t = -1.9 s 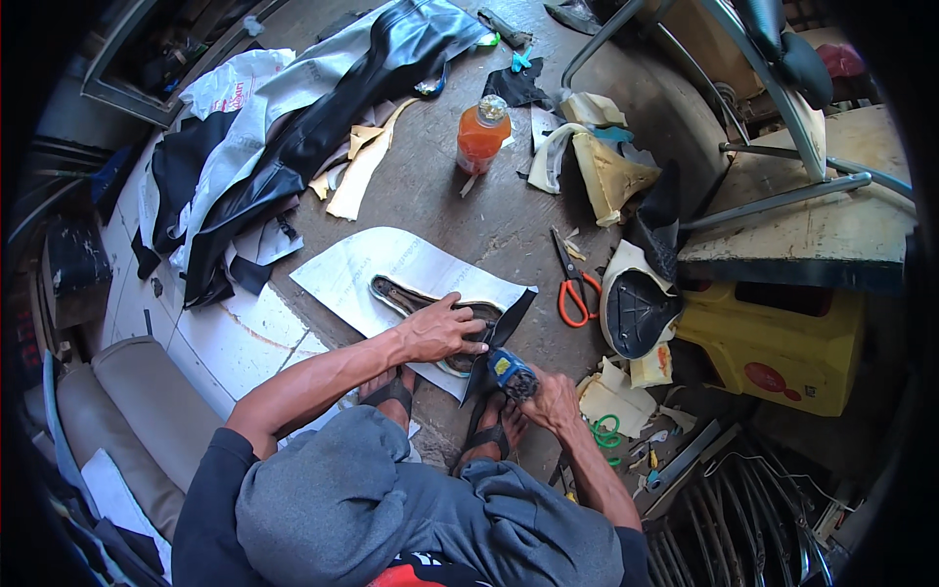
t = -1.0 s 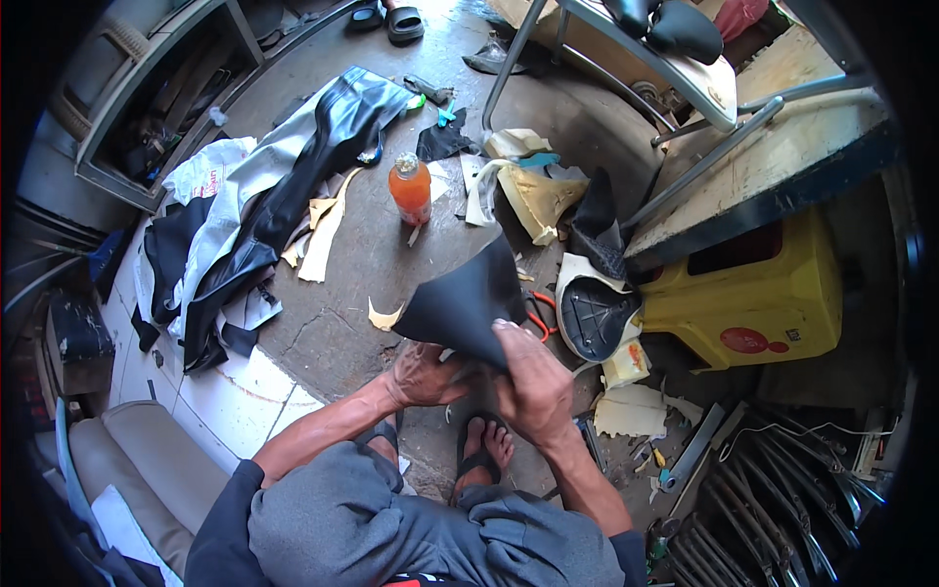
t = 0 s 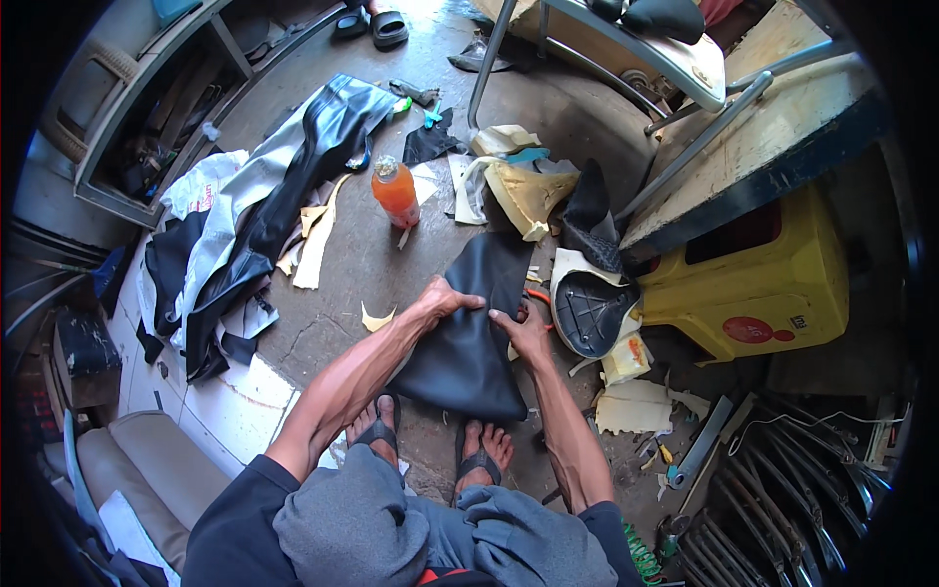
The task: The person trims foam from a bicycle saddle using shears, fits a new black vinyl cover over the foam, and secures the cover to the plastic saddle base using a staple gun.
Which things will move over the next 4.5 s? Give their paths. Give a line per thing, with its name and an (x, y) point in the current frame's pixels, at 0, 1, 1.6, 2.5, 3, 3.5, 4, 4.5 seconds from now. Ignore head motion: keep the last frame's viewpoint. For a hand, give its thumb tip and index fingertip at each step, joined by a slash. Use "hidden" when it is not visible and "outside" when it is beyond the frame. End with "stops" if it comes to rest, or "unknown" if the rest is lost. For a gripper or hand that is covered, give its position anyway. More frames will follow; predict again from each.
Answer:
bicycle saddle with loose black vinyl cover: (472, 330) (474, 325) (505, 331) (505, 348) (500, 345) (503, 356) (496, 368) (496, 375)
left hand: (482, 303)/(447, 291) (479, 313)/(475, 298) (504, 328)/(498, 295) (509, 329)/(509, 309) (509, 311)/(498, 295) (512, 334)/(502, 306) (507, 334)/(495, 316) (504, 340)/(494, 321)
right hand: (492, 318)/(525, 297) (484, 316)/(502, 286) (517, 321)/(526, 290) (524, 319)/(532, 319) (516, 307)/(518, 295) (501, 318)/(502, 309) (543, 321)/(555, 317) (510, 348)/(516, 322)

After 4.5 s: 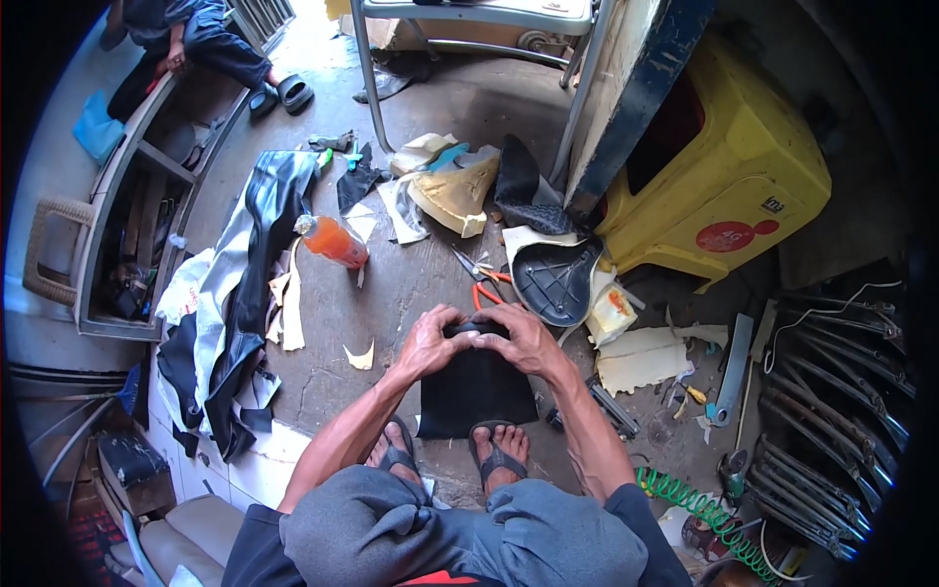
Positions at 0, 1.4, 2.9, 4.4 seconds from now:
bicycle saddle with loose black vinyl cover: (478, 374) (411, 332) (406, 335) (409, 340)
blue pneumatic staple gun: (605, 409) (605, 409) (492, 383) (487, 401)
left hand: (475, 339)/(464, 323) (461, 378)/(467, 368) (466, 384)/(464, 364) (431, 356)/(412, 331)
right hand: (479, 346)/(479, 318) (523, 395)/(514, 376) (510, 398)/(511, 382) (503, 417)/(505, 392)

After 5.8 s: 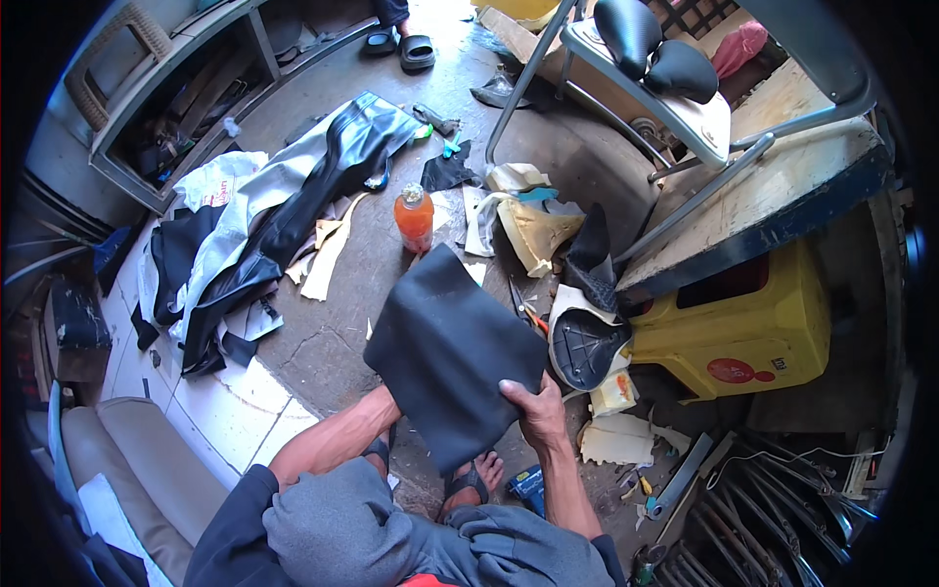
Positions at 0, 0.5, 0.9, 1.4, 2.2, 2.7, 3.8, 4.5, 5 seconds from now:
bicycle saddle with loose black vinyl cover: (452, 352) (472, 373) (476, 410) (473, 420) (473, 419) (477, 421) (468, 372) (457, 372) (456, 373)
blue pneumatic staple gun: (530, 486) (530, 486) (530, 486) (530, 486) (530, 486) (530, 486) (538, 484) (524, 407) (522, 390)
left hand: (449, 327)/(469, 329) (406, 328)/(395, 296) (471, 407)/(472, 382) (482, 410)/(486, 394) (485, 395)/(477, 397) (492, 402)/(477, 395) (495, 414)/(495, 398) (483, 407)/(491, 399) (483, 404)/(490, 396)
right hand: (507, 384)/(514, 354) (512, 397)/(521, 371) (504, 425)/(513, 393) (503, 416)/(510, 398) (510, 400)/(517, 401) (502, 409)/(510, 418) (551, 482)/(566, 471) (525, 431)/(530, 440) (520, 408)/(523, 422)

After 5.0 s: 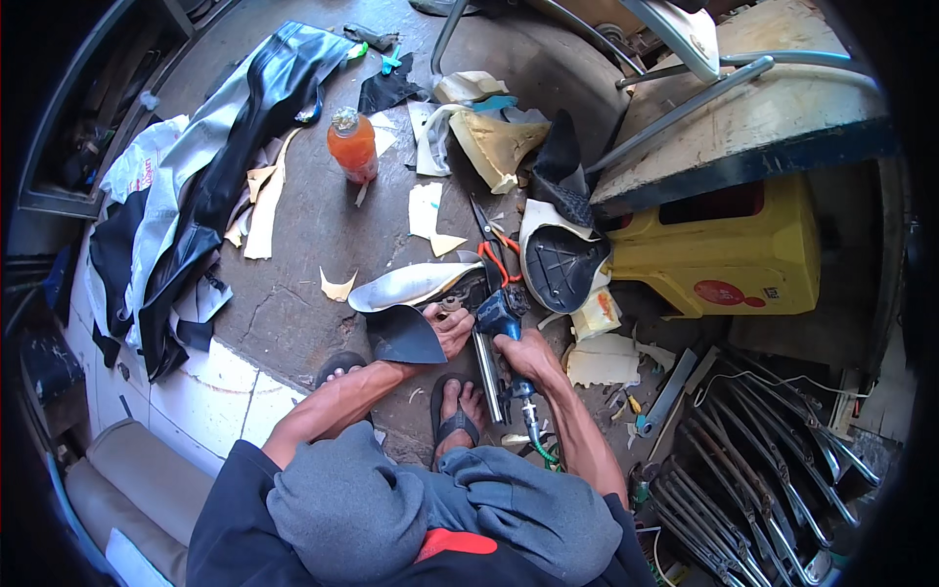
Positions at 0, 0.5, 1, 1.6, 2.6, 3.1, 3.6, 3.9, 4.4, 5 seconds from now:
bicycle saddle with loose black vinyl cover: (425, 308) (434, 304) (491, 301) (460, 342) (458, 359) (447, 353) (452, 353) (452, 354) (463, 352) (470, 314)
blue pneumatic staple gun: (500, 323) (546, 409) (537, 437) stops
left hand: (459, 339)/(466, 329) (467, 338)/(475, 326) (443, 299)/(454, 278) (440, 382)/(435, 357) (438, 340)/(444, 330) (440, 329)/(430, 323) (450, 327)/(445, 309) (457, 354)/(455, 333) (463, 352)/(453, 330) (448, 323)/(428, 306)
right hand: (500, 341)/(505, 355) (532, 428)/(553, 409) (527, 313)/(516, 290) (463, 351)/(463, 312) (469, 343)/(478, 336) (459, 326)/(470, 326) (452, 327)/(457, 340) (455, 331)/(456, 342) (478, 320)/(478, 326) (556, 344)/(568, 339)

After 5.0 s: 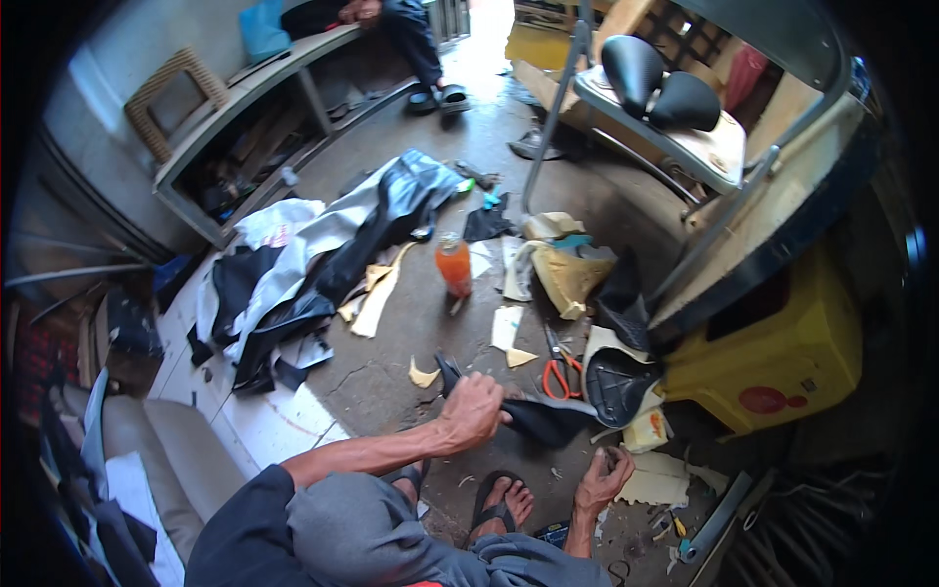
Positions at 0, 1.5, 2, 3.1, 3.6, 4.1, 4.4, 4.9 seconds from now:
bicycle saddle with loose black vinyl cover: (525, 414) (506, 390) (509, 391) (535, 402) (533, 339) (548, 387) (567, 363) (520, 324)
blue pneumatic staple gun: (553, 536) (522, 421) (519, 409) hidden hidden hidden hidden hidden
left hand: (506, 419)/(491, 402) (501, 429)/(499, 416) (501, 425)/(502, 409) (475, 393)/(469, 387) (480, 343)/(501, 350) (514, 374)/(532, 384) (520, 354)/(524, 352) (572, 406)/(583, 293)
right hand: (601, 454)/(613, 451) (508, 430)/(528, 442) (501, 418)/(527, 435) (544, 516)/(577, 491) (449, 431)/(470, 373) (526, 394)/(538, 343) (622, 336)/(600, 315) (528, 309)/(510, 296)

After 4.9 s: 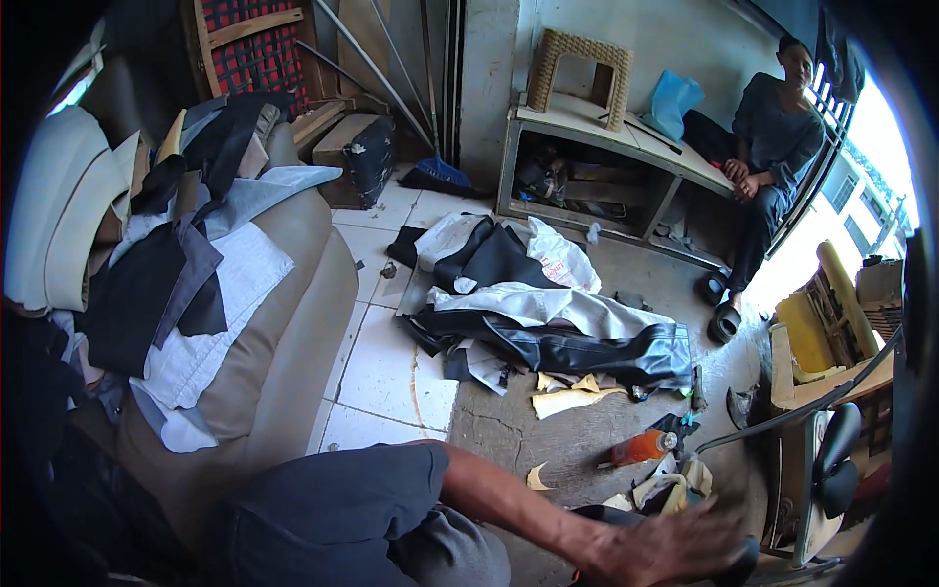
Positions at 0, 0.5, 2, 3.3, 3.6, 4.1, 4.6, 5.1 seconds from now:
bicycle saddle with loose black vinyl cover: (646, 531) (654, 580) outside (546, 537) (544, 555) (534, 541) (534, 530) (535, 532)
large black vinyl sheet with pale backing: (550, 345) (550, 345) (589, 427) (581, 467) stops
left hand: outside/(728, 567) (493, 516)/(518, 569) (535, 507)/(533, 475) (531, 502)/(540, 491) (514, 575)/(532, 574) (498, 570)/(520, 576) (507, 555)/(535, 555) (518, 568)/(528, 567)
right hand: (665, 531)/(657, 507) (664, 544)/(656, 518) outside/(653, 586) (552, 572)/(569, 574) outside outside outside (509, 577)/(492, 576)

